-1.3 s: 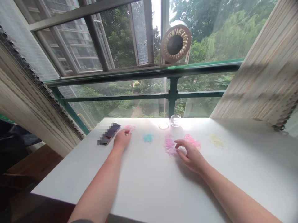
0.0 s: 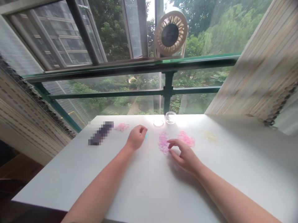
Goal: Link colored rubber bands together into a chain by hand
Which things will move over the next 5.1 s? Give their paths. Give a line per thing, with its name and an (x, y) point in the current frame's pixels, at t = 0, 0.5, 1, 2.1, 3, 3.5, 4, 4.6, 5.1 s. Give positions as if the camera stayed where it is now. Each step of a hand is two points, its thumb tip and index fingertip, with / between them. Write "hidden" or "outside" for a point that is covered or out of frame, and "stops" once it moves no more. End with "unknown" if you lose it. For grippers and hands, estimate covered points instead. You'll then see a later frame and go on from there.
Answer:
pink rubber band: (147, 129) (165, 147) (167, 150) (166, 151) (167, 151) hidden hidden hidden hidden
left hand: (146, 129)/(146, 132) (162, 147)/(161, 150) (164, 150)/(163, 153) (163, 151)/(164, 152) (163, 151)/(163, 153) (159, 145)/(161, 146) (164, 152)/(168, 146) (164, 154)/(167, 148) (164, 154)/(168, 147)
right hand: (172, 150)/(167, 143) (171, 151)/(168, 148) (171, 152)/(168, 153) (171, 152)/(170, 153) (172, 152)/(170, 153) (174, 148)/(172, 149) (172, 146)/(170, 147) stops

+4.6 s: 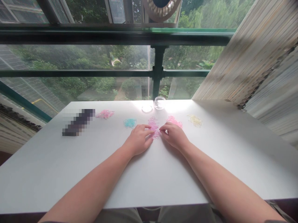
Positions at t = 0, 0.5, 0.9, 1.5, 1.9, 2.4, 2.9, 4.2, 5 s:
left hand: (152, 139)/(156, 134) (153, 140)/(157, 133) (152, 140)/(156, 130) (151, 136)/(154, 128) (151, 136)/(154, 128) (150, 136)/(154, 128) (139, 127)/(140, 123) (110, 123)/(106, 119) (141, 128)/(140, 129)
right hand: (162, 131)/(160, 132) (163, 131)/(159, 131) (161, 134)/(156, 133) (162, 134)/(155, 131) (163, 133)/(155, 128) (168, 129)/(163, 117) (162, 134)/(160, 132) (162, 134)/(160, 131) (161, 137)/(158, 132)

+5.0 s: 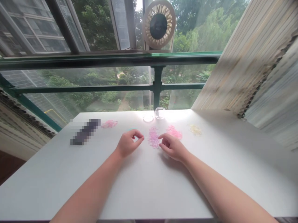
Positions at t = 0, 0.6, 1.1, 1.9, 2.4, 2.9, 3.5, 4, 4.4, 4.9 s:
pink rubber band: (144, 138) (160, 141) (159, 143) (158, 143) (158, 143) (158, 143) (158, 143) (158, 142) hidden hidden
left hand: (142, 138)/(142, 138) (158, 142)/(157, 141) (157, 145)/(157, 142) (155, 144)/(157, 144) (155, 143)/(156, 144) (154, 144)/(156, 144) (154, 144)/(155, 145) (154, 143)/(155, 143) (152, 142)/(155, 141) (151, 142)/(153, 142)

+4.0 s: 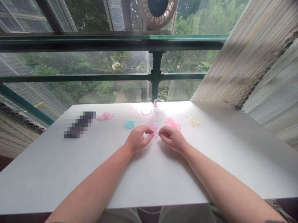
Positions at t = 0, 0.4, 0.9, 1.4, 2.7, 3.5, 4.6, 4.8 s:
left hand: (152, 135)/(153, 135) (151, 134)/(153, 133) (149, 134)/(151, 134) (150, 136)/(151, 136) (150, 135)/(151, 135) (149, 135)/(151, 135) (140, 128)/(141, 128) (119, 123)/(116, 121)
right hand: (162, 136)/(160, 137) (162, 135)/(160, 136) (162, 134)/(161, 136) (161, 134)/(160, 136) (162, 134)/(158, 131) (163, 134)/(159, 134) (161, 135)/(165, 137) (161, 135)/(165, 137)

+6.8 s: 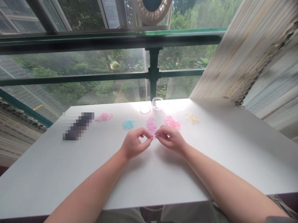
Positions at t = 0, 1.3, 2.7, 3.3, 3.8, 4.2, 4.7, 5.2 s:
left hand: (151, 139)/(152, 138) (150, 138)/(151, 138) (148, 137)/(149, 134) (146, 134)/(147, 133) (146, 133)/(146, 133) (146, 133)/(146, 133) (144, 132)/(145, 133) (139, 129)/(140, 129)
right hand: (158, 138)/(157, 137) (158, 137)/(158, 138) (160, 136)/(159, 138) (201, 118)/(199, 119) (199, 120)/(197, 120) (200, 120)/(196, 119) (206, 121)/(198, 119) (207, 120)/(203, 115)

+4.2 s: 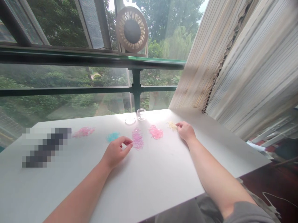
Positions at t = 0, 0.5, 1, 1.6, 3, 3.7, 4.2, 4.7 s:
left hand: (132, 144)/(132, 145) (130, 144)/(131, 144) (125, 141)/(125, 141) (81, 143)/(80, 137) (96, 139)/(93, 133) (89, 139)/(89, 137) (87, 139)/(88, 138) (85, 141)/(87, 138)
right hand: (179, 127)/(176, 126) (183, 128)/(177, 126) (184, 127)/(180, 122) (169, 129)/(169, 128) (149, 138)/(148, 139) (151, 137)/(149, 137) (150, 138)/(149, 139) (150, 139)/(149, 139)

